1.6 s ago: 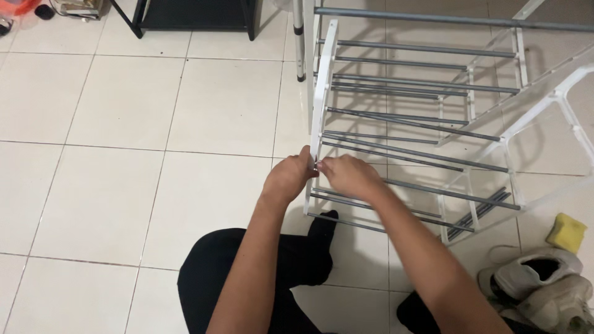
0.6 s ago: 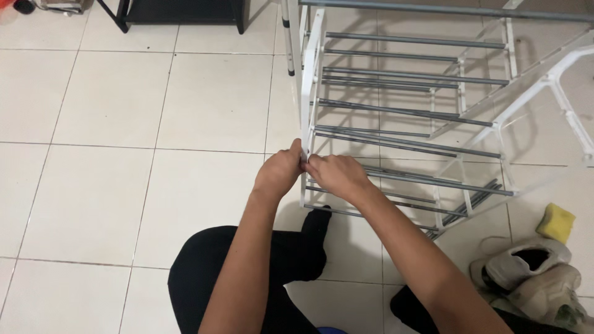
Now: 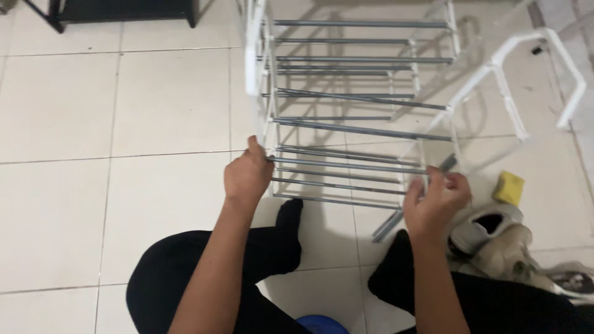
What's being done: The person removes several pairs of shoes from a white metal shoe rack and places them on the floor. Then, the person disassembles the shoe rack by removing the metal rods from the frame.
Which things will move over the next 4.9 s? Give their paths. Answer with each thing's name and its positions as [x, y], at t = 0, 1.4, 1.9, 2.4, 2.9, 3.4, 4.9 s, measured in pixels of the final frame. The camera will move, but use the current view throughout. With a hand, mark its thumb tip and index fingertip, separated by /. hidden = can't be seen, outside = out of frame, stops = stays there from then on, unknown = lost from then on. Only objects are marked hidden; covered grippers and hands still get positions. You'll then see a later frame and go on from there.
small white shoe rack with metal rods: [362, 146] [329, 142] [323, 144] [315, 145] stops
gray metal rod: [362, 167] [338, 179] [335, 181] [325, 183] [320, 188] [331, 192] [436, 200]
gray metal rod: [364, 131] [343, 137] [337, 139] [328, 142] [326, 141] [332, 144] [332, 144]
gray metal rod with a rusty end: [363, 99] [351, 105] [344, 107] [333, 107] stops
left hand: [268, 163]/[252, 143] [435, 185]/[421, 182] [432, 182]/[425, 177] [421, 186]/[411, 183] [399, 181]/[403, 168] [407, 184]/[402, 166] [418, 201]/[411, 195]
right hand: [419, 182]/[430, 169] [439, 184]/[443, 175] [439, 183]/[440, 174] [429, 183]/[432, 175] [427, 172]/[431, 170] [423, 186]/[417, 188] [418, 201]/[423, 199]

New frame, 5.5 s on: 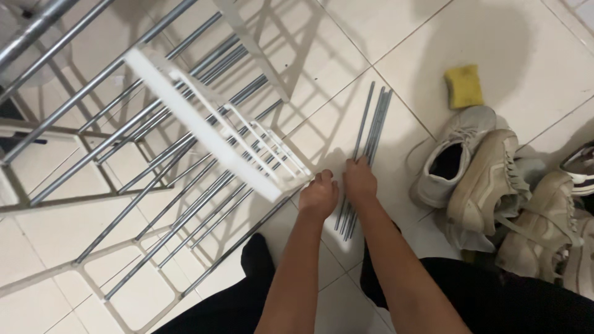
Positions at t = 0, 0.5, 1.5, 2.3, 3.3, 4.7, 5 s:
small white shoe rack with metal rods: [186, 206] [186, 206] [214, 191] [231, 201] [226, 198] [233, 201] [233, 201]
gray metal rod: [181, 221] [181, 221] [195, 203] [218, 216] [211, 212] [220, 218] [226, 214]
gray metal rod with a rusty end: [144, 190] [144, 190] [157, 175] [177, 180] [175, 176] [182, 180] [180, 180]
left hand: [336, 184]/[329, 178] [300, 222]/[294, 215] [113, 266]/[112, 266] [104, 271]/[112, 268] [97, 273]/[105, 260] [102, 274]/[115, 263] [101, 277]/[113, 266]
right hand: [346, 176]/[351, 166] [323, 194]/[332, 189] [153, 252]/[144, 243] [146, 264]/[158, 248] [133, 269]/[125, 262] [130, 275]/[127, 268] [141, 274]/[142, 265]

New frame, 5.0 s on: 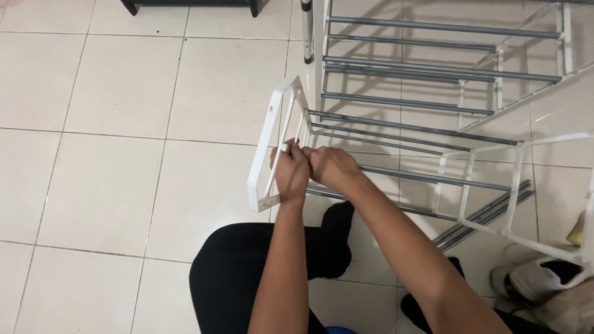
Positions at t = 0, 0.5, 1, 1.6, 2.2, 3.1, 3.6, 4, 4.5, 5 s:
small white shoe rack with metal rods: [401, 169] [399, 169] [396, 163] [387, 154] [362, 159] [364, 159] [364, 158] [364, 159] [362, 156] [365, 154]
gray metal rod: [408, 174] [405, 173] [398, 163] [381, 149] [363, 160] [367, 162] [368, 161] [363, 168] [356, 165] [352, 171]
gray metal rod with a rusty end: [413, 127] [411, 130] [404, 120] [394, 112] [372, 117] [374, 121] [374, 120] [374, 120] [373, 117] [376, 111]
left hand: [294, 144]/[295, 143] [295, 134]/[295, 141] [317, 139]/[290, 128] [421, 178]/[429, 148] [454, 172]/[460, 168] [458, 175]/[465, 168] [468, 171]/[461, 170] [464, 172]/[457, 169] [465, 162]/[446, 162] [435, 170]/[443, 159]
right hand: [311, 164]/[311, 158] [319, 157]/[322, 145] [440, 191]/[471, 175] [482, 180]/[497, 174] [473, 179]/[478, 177] [474, 180]/[479, 178] [473, 180]/[479, 177] [473, 180]/[479, 177] [473, 170]/[482, 169] [456, 170]/[458, 153]

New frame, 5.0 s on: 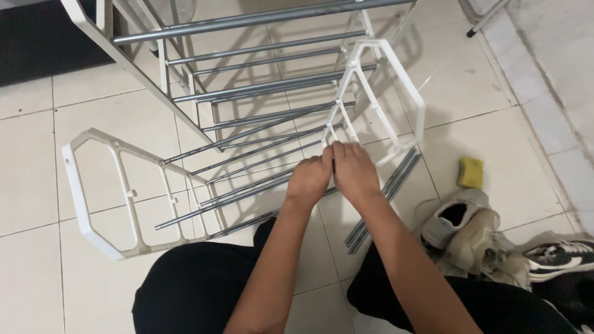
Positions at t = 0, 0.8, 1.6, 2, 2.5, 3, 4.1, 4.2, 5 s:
small white shoe rack with metal rods: [255, 172] [264, 170] [264, 170] [264, 170] [264, 170] [264, 170] [273, 193] [276, 204] [288, 213]
gray metal rod: [244, 192] [387, 197] [391, 192] [389, 190] [389, 189] [384, 192] hidden hidden hidden
gray metal rod with a rusty end: [250, 132] [258, 131] [258, 131] [258, 131] [258, 131] [258, 131] [270, 159] [284, 167] [301, 174]
left hand: [324, 167]/[326, 155] [358, 208]/[346, 206] [364, 216]/[360, 209] [361, 210]/[358, 201] [357, 210]/[357, 202] [327, 205]/[325, 196] [164, 161]/[166, 164] [171, 161]/[175, 163] [195, 169]/[196, 168]
right hand: [338, 162]/[335, 147] [434, 208]/[447, 191] [378, 201]/[388, 192] [373, 200]/[378, 191] [370, 201]/[375, 197] [344, 215]/[349, 215] [245, 172]/[248, 155] [236, 173]/[239, 156] [196, 161]/[214, 167]

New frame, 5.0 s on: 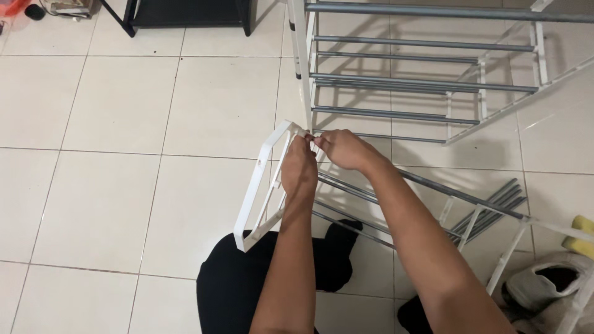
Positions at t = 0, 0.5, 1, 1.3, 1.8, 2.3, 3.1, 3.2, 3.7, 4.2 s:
right hand: [314, 137]/[323, 148] [320, 142]/[330, 153] [318, 141]/[313, 157] [320, 151]/[323, 152] [318, 143]/[320, 145] [314, 143]/[315, 145] [321, 142]/[330, 157] [327, 143]/[333, 155] [320, 147]/[327, 152] [321, 150]/[329, 152]

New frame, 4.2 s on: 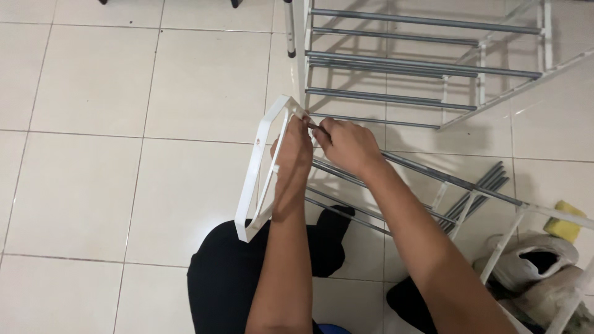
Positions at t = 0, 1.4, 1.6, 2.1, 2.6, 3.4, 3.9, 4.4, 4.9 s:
small white shoe rack with metal rods: [388, 193] [398, 188] [393, 165] [393, 164] [385, 169] [380, 170] [380, 167] [382, 167] [376, 168]
gray metal rod with a rusty end: [414, 165] [416, 157] [408, 119] [411, 124] [388, 132] [379, 137] [381, 134] [382, 135] [376, 136]
left hand: [304, 122]/[304, 120] [316, 127]/[294, 109] [331, 129]/[318, 113] [407, 143]/[404, 113] [485, 156]/[487, 150] [499, 150]/[480, 155] [486, 149]/[484, 145] [496, 150]/[482, 146] [493, 148]/[475, 145]
right hand: [316, 132]/[325, 134] [418, 175]/[438, 161] [461, 188]/[496, 172] [493, 161]/[527, 143] [511, 147]/[521, 152] [513, 145]/[512, 150] [512, 145]/[512, 151] [513, 145]/[514, 147] [508, 145]/[509, 148]

